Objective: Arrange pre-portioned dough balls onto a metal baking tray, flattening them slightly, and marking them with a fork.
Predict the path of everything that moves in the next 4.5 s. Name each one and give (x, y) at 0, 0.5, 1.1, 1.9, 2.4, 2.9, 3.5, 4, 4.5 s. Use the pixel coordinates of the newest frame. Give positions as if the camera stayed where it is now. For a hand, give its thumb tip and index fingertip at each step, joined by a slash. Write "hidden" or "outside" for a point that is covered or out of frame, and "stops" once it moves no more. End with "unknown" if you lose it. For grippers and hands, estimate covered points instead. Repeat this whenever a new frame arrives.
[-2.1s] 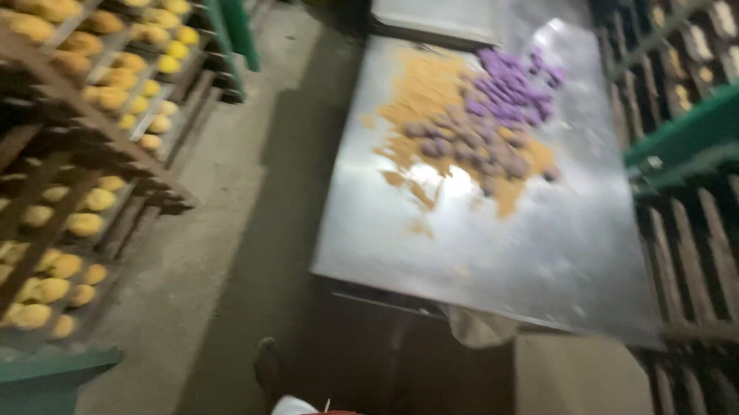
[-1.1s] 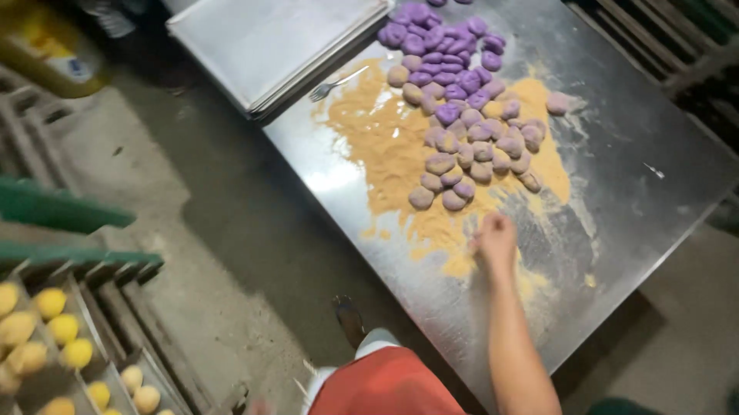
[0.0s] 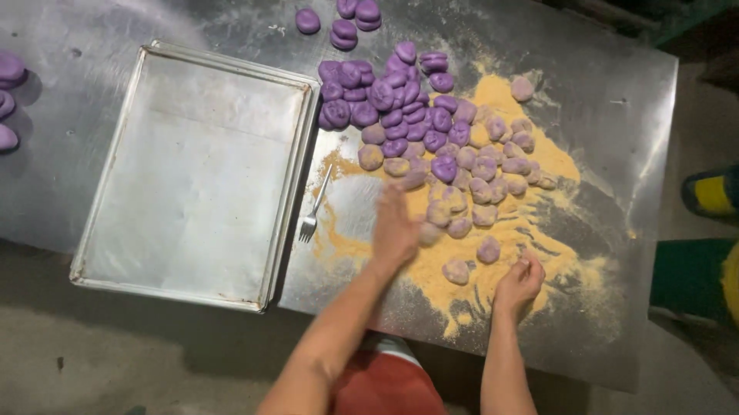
metal fork: (315, 206) (315, 206) (424, 223) (600, 250) (606, 303) (597, 280) stops
crumb-coated purple dough ball: hidden (462, 226) (462, 226) (462, 226) (462, 226) (456, 225) (391, 193) (251, 98) (222, 124)
crumb-coated purple dough ball: (457, 271) (457, 271) (457, 271) (457, 271) (457, 271) (480, 270) (470, 213) (288, 106) (257, 106)
left hand: (423, 214)/(395, 185) (403, 187)/(376, 159) (368, 224)/(368, 216) (385, 196)/(353, 166) (490, 257)/(474, 220) (476, 239)/(469, 230) (384, 192)/(385, 180) (227, 85)/(227, 76) (227, 142)/(212, 111)
right hand: (524, 258)/(526, 252) (548, 266)/(548, 258) (393, 224)/(380, 198) (604, 286)/(597, 276) (611, 330)/(616, 325) (500, 287)/(518, 281) (460, 210)/(470, 201) (275, 99)/(280, 84) (268, 140)/(276, 113)

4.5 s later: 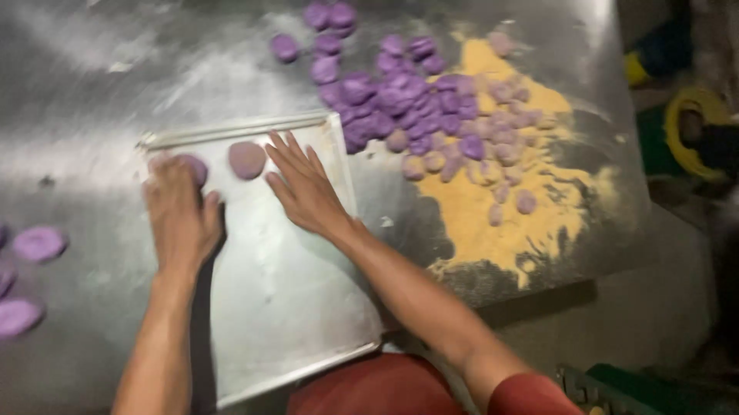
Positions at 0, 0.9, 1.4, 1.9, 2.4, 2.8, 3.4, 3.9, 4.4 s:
crumb-coated purple dough ball: (189, 172) (181, 150) stops
crumb-coated purple dough ball: (525, 203) (550, 214) (473, 170) (289, 130) (292, 137) stops
crumb-coated purple dough ball: (497, 214) (490, 212) (404, 187) (178, 177) (152, 203) (194, 205) stops
crumb-coated purple dough ball: hidden hidden hidden hidden hidden hidden hidden (461, 186) (448, 214)
left hand: (217, 195)/(185, 163) (486, 209)/(476, 207) (404, 183)/(395, 165) (177, 179)/(161, 155) (200, 235)/(164, 191) (426, 213)/(427, 194) (477, 179)/(486, 166) (472, 194)/(471, 185) (457, 211)/(456, 200)
right hand: (269, 179)/(267, 146) (544, 216)/(557, 210) (466, 170)/(477, 156) (295, 127)/(300, 105) (336, 162)/(334, 136) (497, 221)/(494, 218) (507, 207)/(520, 199) (470, 185)/(474, 171) (493, 203)/(493, 196)

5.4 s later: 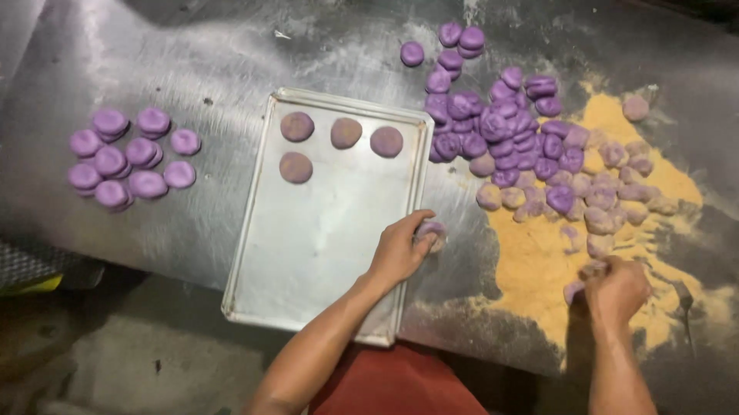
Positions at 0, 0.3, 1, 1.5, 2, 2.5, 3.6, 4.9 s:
crumb-coated purple dough ball: (431, 234) (340, 184) (317, 182) (315, 167) stops
crumb-coated purple dough ball: (593, 272) (435, 211) (354, 173) stops
crumb-coated purple dough ball: hidden hidden hidden (528, 225) (504, 220) (271, 179) (271, 184) (288, 188)
crumb-coated purple dough ball: (575, 293) (575, 293) (575, 293) (545, 292) (580, 256) (316, 204) (306, 210) (306, 210)
left hand: (428, 237)/(427, 215) (331, 177)/(330, 166) (329, 207)/(324, 176) (544, 242)/(541, 238) (532, 233)/(531, 215) (261, 169)/(260, 163) (268, 203)/(260, 168) (282, 192)/(271, 166)
right hand: (598, 270)/(602, 268) (439, 211)/(450, 199) (399, 209)/(410, 179) (539, 301)/(556, 301) (552, 252)/(568, 247) (317, 204)/(323, 187) (428, 242)/(437, 226) (489, 293)/(486, 281)

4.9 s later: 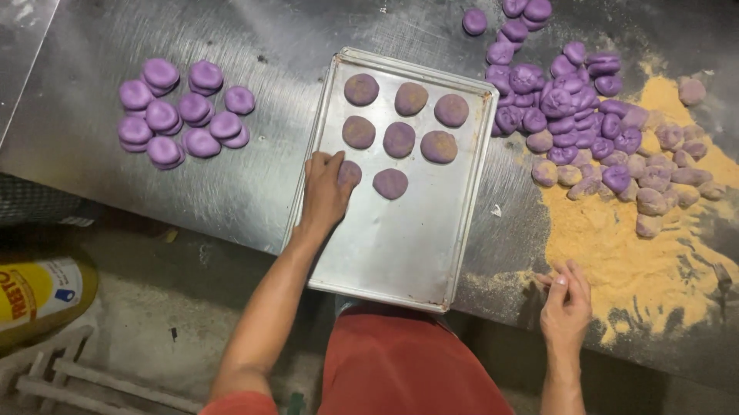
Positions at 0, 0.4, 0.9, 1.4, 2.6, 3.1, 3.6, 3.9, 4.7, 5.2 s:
crumb-coated purple dough ball: (348, 174) (331, 178) (322, 188) (313, 199) (313, 199) (325, 196) (370, 240) stops
crumb-coated purple dough ball: (648, 226) (648, 226) (648, 226) (667, 274) (397, 186) (464, 251) stops
crumb-coated purple dough ball: hidden hidden hidden (635, 203) (291, 227) (322, 255) (356, 285) stops
crumb-coated purple dough ball: hidden hidden hidden hidden hidden hidden hidden hidden (662, 247) (377, 267)
crumb-coated purple dough ball: hidden hidden hidden hidden hidden (650, 222) (650, 222) (663, 235) (686, 279) (443, 291)
left hand: (353, 179)/(343, 153) (336, 198)/(343, 175) (364, 220)/(351, 195) (626, 219)/(640, 210) (329, 258)/(300, 222) (334, 208)/(312, 183) (399, 248)/(382, 220) (585, 273)/(595, 240) (667, 256)/(666, 239) (387, 299)/(391, 277)
right hand: (563, 277)/(557, 264) (561, 285)/(554, 275) (658, 238)/(663, 240) (664, 273)/(682, 273) (379, 210)/(381, 180) (531, 233)/(531, 212) (699, 312)/(701, 304) (666, 234)/(663, 238) (706, 286)/(731, 278) (446, 310)/(438, 290)

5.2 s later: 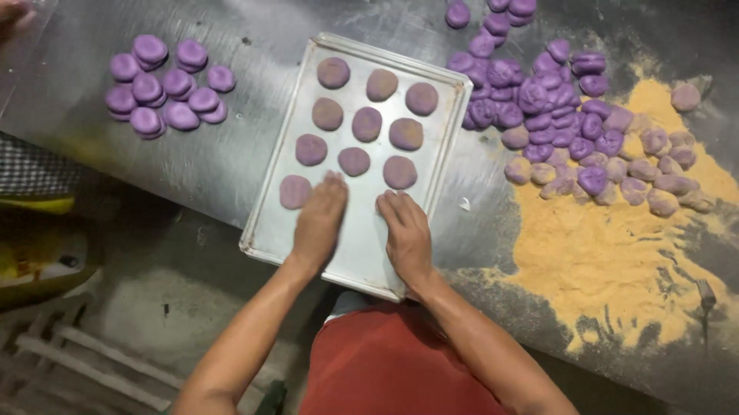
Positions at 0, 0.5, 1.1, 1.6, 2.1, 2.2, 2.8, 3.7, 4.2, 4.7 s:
crumb-coated purple dough ball: (335, 184) (356, 187) (386, 211) stops
crumb-coated purple dough ball: (393, 205) (421, 219) stops
crumb-coated purple dough ball: hidden hidden hidden hidden (708, 200) (698, 194) (304, 260) (310, 244) (320, 235) (318, 236)
crumb-coated purple dough ball: hidden hidden hidden (644, 228) (692, 233) (733, 229) (365, 267) (358, 266) (367, 260) (365, 254)
left hand: (337, 208)/(341, 185) (359, 210)/(356, 175) (370, 214)/(356, 192) (658, 177)/(666, 159) (709, 207)/(717, 194) (696, 201)/(695, 190) (301, 258)/(297, 246) (321, 283)/(313, 243) (328, 271)/(325, 234) (329, 270)/(328, 234)
right hand: (391, 219)/(383, 197) (417, 213)/(420, 184) (656, 229)/(653, 221) (648, 230)/(662, 227) (708, 241)/(723, 231) (724, 227)/outside (364, 274)/(366, 255) (361, 288)/(349, 267) (356, 268)/(366, 249) (362, 254)/(370, 239)

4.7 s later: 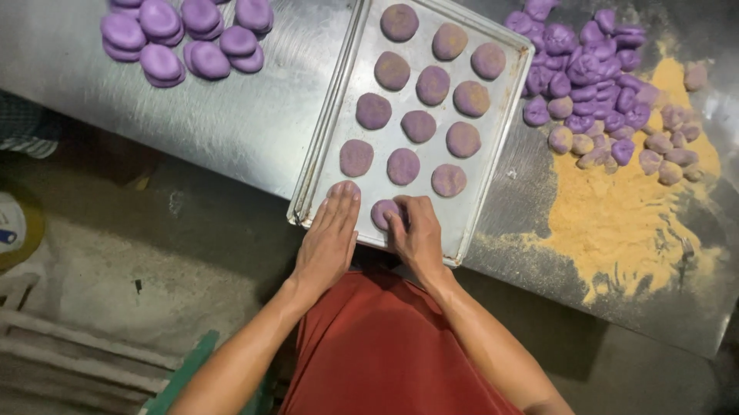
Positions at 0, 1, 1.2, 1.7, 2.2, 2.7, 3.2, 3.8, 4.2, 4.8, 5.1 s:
crumb-coated purple dough ball: (344, 195) (371, 224) stops
crumb-coated purple dough ball: (387, 214) (432, 226) stops
crumb-coated purple dough ball: hidden outside outside (719, 149) (724, 216) (487, 255) (511, 242) (546, 225) stops
left hand: (354, 231)/(356, 193) (382, 252)/(365, 229) unknown
right hand: (389, 214)/(398, 198) (712, 183)/(714, 181) (683, 166)/(703, 162) (696, 136)/(681, 131) (693, 200)/(695, 201) (467, 239)/(478, 224) (460, 192)/(483, 160) (412, 159)/(428, 121) (484, 78)/(510, 41) (526, 110)/(551, 78) (506, 60)/(539, 25)

